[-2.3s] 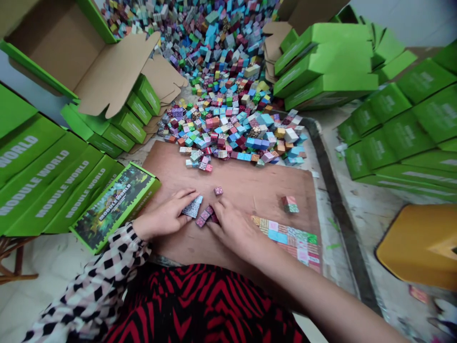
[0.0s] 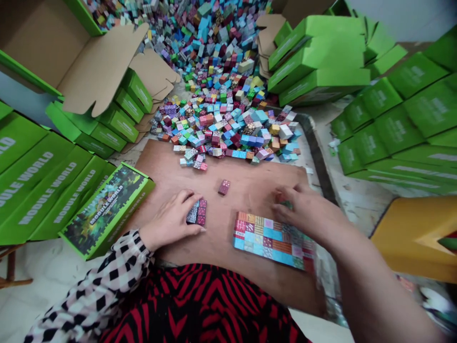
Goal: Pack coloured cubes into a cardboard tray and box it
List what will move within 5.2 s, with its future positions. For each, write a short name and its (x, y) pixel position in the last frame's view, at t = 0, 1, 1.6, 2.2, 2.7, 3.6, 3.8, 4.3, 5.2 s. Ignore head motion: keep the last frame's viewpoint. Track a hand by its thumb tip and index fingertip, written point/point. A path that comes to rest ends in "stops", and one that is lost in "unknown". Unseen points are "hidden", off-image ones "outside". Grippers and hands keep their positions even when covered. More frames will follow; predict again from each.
small block of grey and maroon cubes: (197, 212) (199, 215) (201, 214) (202, 213) (205, 214) (206, 216) (206, 216) (209, 216) (220, 225)
pink and green cube piece: (283, 200) (211, 218) (211, 218) (211, 218) (211, 220) (214, 221) (215, 222) (221, 215) (226, 211)
purple cube: (224, 189) (224, 190) (212, 197) (212, 204) (212, 205) (215, 207) (215, 207) (213, 202) (213, 207)
small maroon patterned cube: (226, 183) hidden (214, 191) hidden hidden (219, 190) stops
left hand: (203, 228)/(203, 197) (205, 233)/(205, 198) (205, 227)/(205, 199) (207, 227)/(205, 196) (205, 227)/(210, 207) (203, 227)/(205, 200) (200, 230)/(203, 199) (206, 235)/(203, 201) (212, 242)/(214, 198)
right hand: (275, 202)/(276, 195) (224, 202)/(218, 191) (219, 200)/(210, 194) (220, 204)/(204, 194) (222, 201)/(208, 197) (262, 253)/(261, 214) (262, 254)/(261, 217) (264, 256)/(262, 223) (274, 250)/(275, 217)

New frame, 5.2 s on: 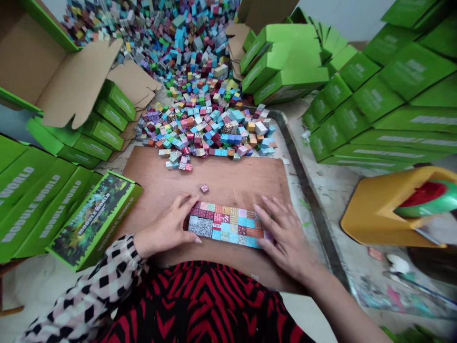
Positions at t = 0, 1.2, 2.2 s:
large slab of coloured cubes: (243, 227) (241, 232) (227, 241)
small block of grey and maroon cubes: (202, 220) (213, 228) (184, 241)
pink and green cube piece: (208, 206) hidden (191, 226)
purple cube: (197, 205) hidden (178, 223)
left hand: (200, 239)/(199, 196) (220, 250)/(218, 210) (163, 190)/(163, 172)
right hand: (256, 237)/(254, 207) (246, 237)/(243, 215) (201, 176)/(199, 179)

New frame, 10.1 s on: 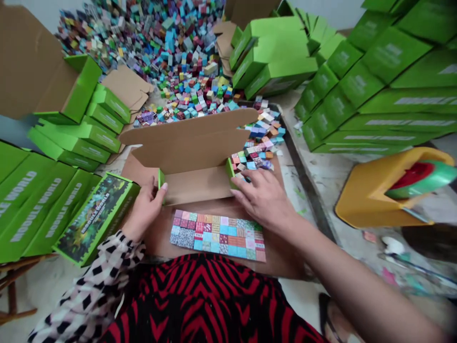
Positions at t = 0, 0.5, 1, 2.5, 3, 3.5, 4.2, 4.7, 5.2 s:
small block of grey and maroon cubes: (184, 229) (185, 231) (179, 233) (168, 232) (168, 232) (187, 182) (181, 183) (168, 184) (169, 184)
pink and green cube piece: (189, 216) (190, 217) hidden (170, 217) (170, 214) hidden hidden hidden (171, 173)
left hand: (164, 186)/(159, 183) (188, 250)/(187, 213) (181, 245)/(180, 213) (166, 251)/(165, 210) (162, 245)/(167, 207) (183, 194)/(189, 170) (157, 179)/(155, 166) (157, 192)/(157, 173) (163, 191)/(156, 172)
right hand: (235, 192)/(234, 183) (249, 254)/(241, 218) (240, 252)/(234, 218) (208, 245)/(197, 221) (185, 240)/(173, 211) (196, 193)/(192, 175) (190, 197)/(185, 175) (176, 194)/(168, 177) (235, 179)/(233, 175)

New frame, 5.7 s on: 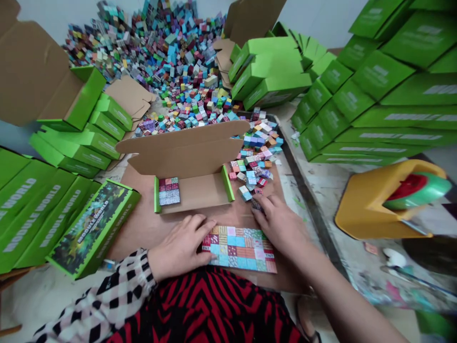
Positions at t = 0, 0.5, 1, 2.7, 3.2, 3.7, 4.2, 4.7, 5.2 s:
short row of grey patterned cubes: (256, 203) (260, 207) (258, 207) (165, 205) (172, 208) stops
left hand: (211, 255)/(216, 222) (225, 230)/(230, 220) (247, 213)/(249, 204) unknown
right hand: (254, 208)/(251, 196) (262, 212)/(258, 201) (260, 209)/(257, 203) (166, 208)/(162, 204) (176, 206)/(175, 206) (175, 207)/(173, 208) (175, 208)/(171, 205) (177, 207)/(173, 207) (177, 207)/(179, 205)

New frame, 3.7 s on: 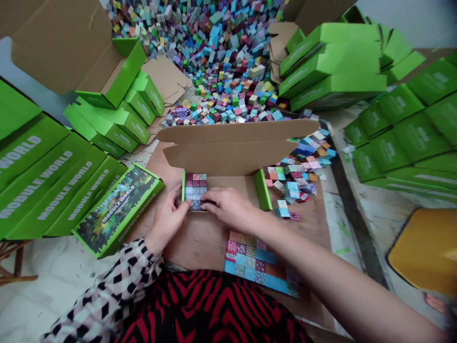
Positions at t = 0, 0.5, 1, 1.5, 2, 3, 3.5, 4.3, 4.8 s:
large slab of coloured cubes: (260, 263) (260, 263) (260, 263) (260, 263) (260, 263) (256, 257) (257, 249) (237, 187) (239, 186)
left hand: (189, 200)/(182, 185) (190, 199)/(183, 184) (190, 201)/(182, 184) (188, 202)/(183, 183) (188, 201)/(178, 184) (228, 271)/(233, 221) (228, 261)/(238, 217) (217, 200)/(219, 168) (220, 201)/(221, 167)
right hand: (203, 205)/(200, 205) (203, 206)/(198, 202) (205, 206)/(200, 204) (204, 205)/(206, 203) (303, 280)/(294, 232) (292, 297)/(289, 237) (296, 278)/(288, 231) (265, 206)/(256, 172) (270, 206)/(258, 172)

